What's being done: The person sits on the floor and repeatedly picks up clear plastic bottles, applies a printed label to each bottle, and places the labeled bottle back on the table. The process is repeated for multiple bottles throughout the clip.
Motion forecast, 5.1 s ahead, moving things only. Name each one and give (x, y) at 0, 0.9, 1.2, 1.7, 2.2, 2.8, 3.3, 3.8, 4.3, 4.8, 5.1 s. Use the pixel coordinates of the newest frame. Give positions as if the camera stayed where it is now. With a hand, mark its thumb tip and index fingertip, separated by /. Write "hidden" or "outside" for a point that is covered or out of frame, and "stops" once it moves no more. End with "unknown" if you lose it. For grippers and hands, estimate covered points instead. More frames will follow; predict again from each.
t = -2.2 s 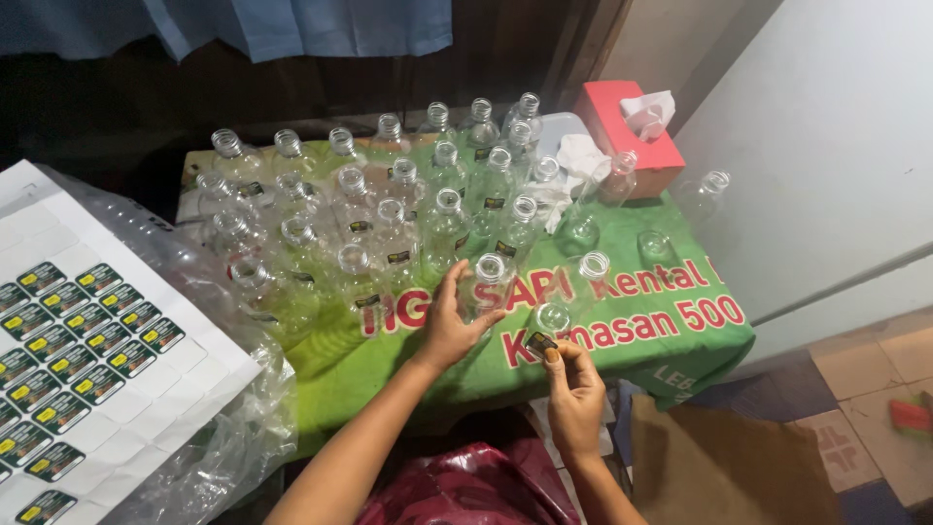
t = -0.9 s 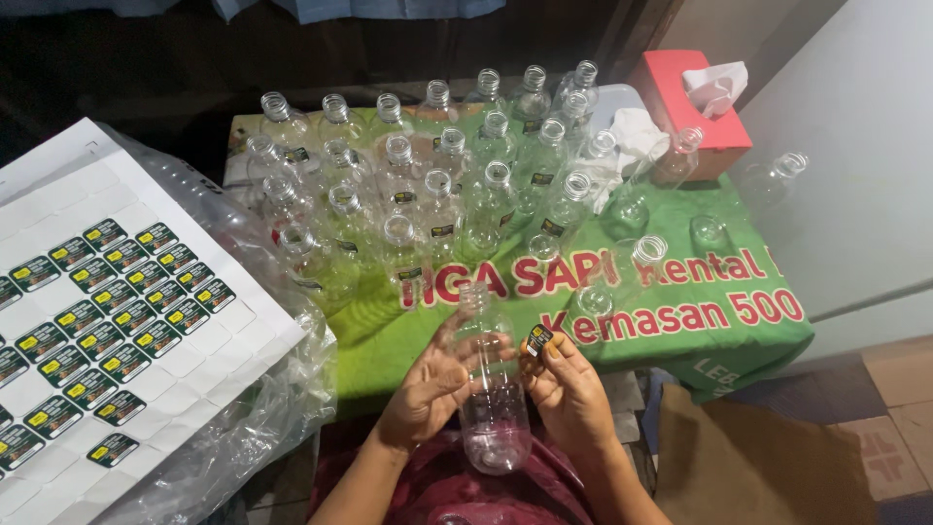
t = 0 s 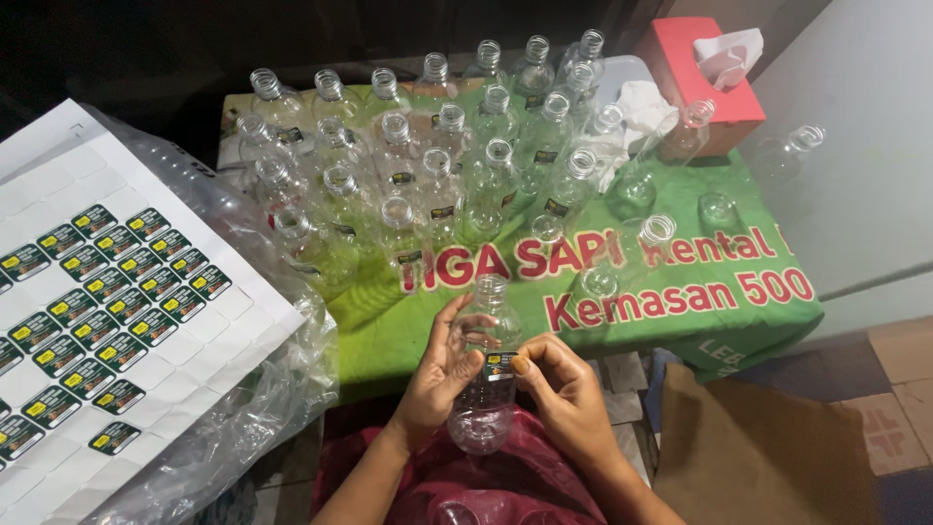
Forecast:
clear plastic bottle: (484, 367) (479, 363) (476, 363) (472, 359) (478, 366) (476, 366) (491, 325) (543, 247) (546, 241) (547, 235) (536, 232)
small black and yellow label: (500, 365) (494, 362) (491, 361) (485, 358) (491, 362) (483, 357) (497, 346) (543, 266) (544, 257) (545, 252) (538, 245)
left hand: (481, 355)/(472, 296) (480, 357)/(465, 292) (475, 356)/(460, 294) (469, 352)/(453, 291) (474, 357)/(464, 295) (462, 350)/(460, 293) (488, 373)/(454, 277) (530, 328)/(503, 261) (522, 331)/(505, 257) stops
right hand: (519, 362)/(515, 369) (511, 359)/(509, 366) (516, 355)/(508, 365) (524, 348)/(508, 357) (516, 353)/(522, 339) (508, 377)/(517, 344) (476, 372)/(500, 303) (515, 278)/(566, 239) (520, 274)/(567, 241) stops

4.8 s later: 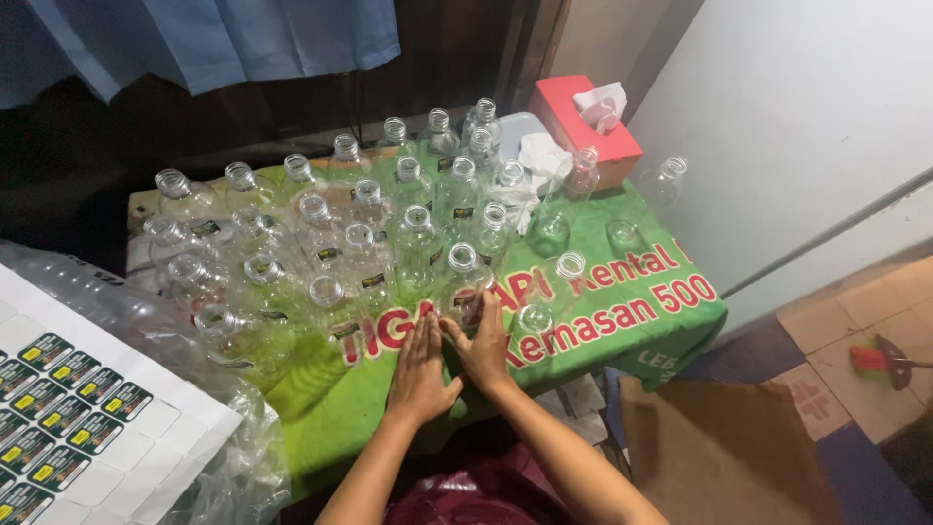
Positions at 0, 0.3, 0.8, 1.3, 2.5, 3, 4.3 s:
clear plastic bottle: (465, 286) (452, 272) stops
small black and yellow label: (465, 302) (456, 285) stops
white sheet of labels: (66, 416) (66, 416) (66, 416) (66, 416) (66, 416) (66, 416) (47, 448)
left hand: (460, 379)/(428, 316) (459, 376)/(425, 315) (499, 408)/(479, 356) (541, 367)/(510, 304) (361, 465)/(351, 447) outside outside
right hand: (444, 319)/(480, 289) (444, 321)/(486, 287) (510, 363)/(540, 346) (526, 344)/(567, 295) (415, 416)/(421, 399) outside outside

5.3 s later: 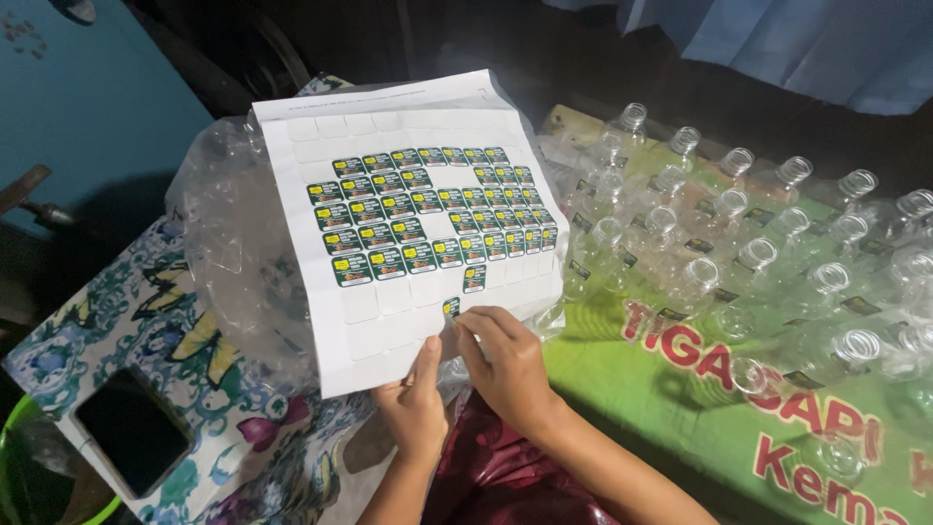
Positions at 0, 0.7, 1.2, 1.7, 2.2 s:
small black and yellow label: (452, 308) (494, 327) (560, 357) (717, 426) outside
left hand: (433, 345)/(419, 328) (468, 363)/(486, 352) (545, 367)/(557, 364) (710, 438)/(724, 430) outside/(907, 463)
right hand: (463, 329)/(463, 317) (514, 355)/(512, 333) (608, 388)/(618, 371) (767, 460)/(769, 460) outside

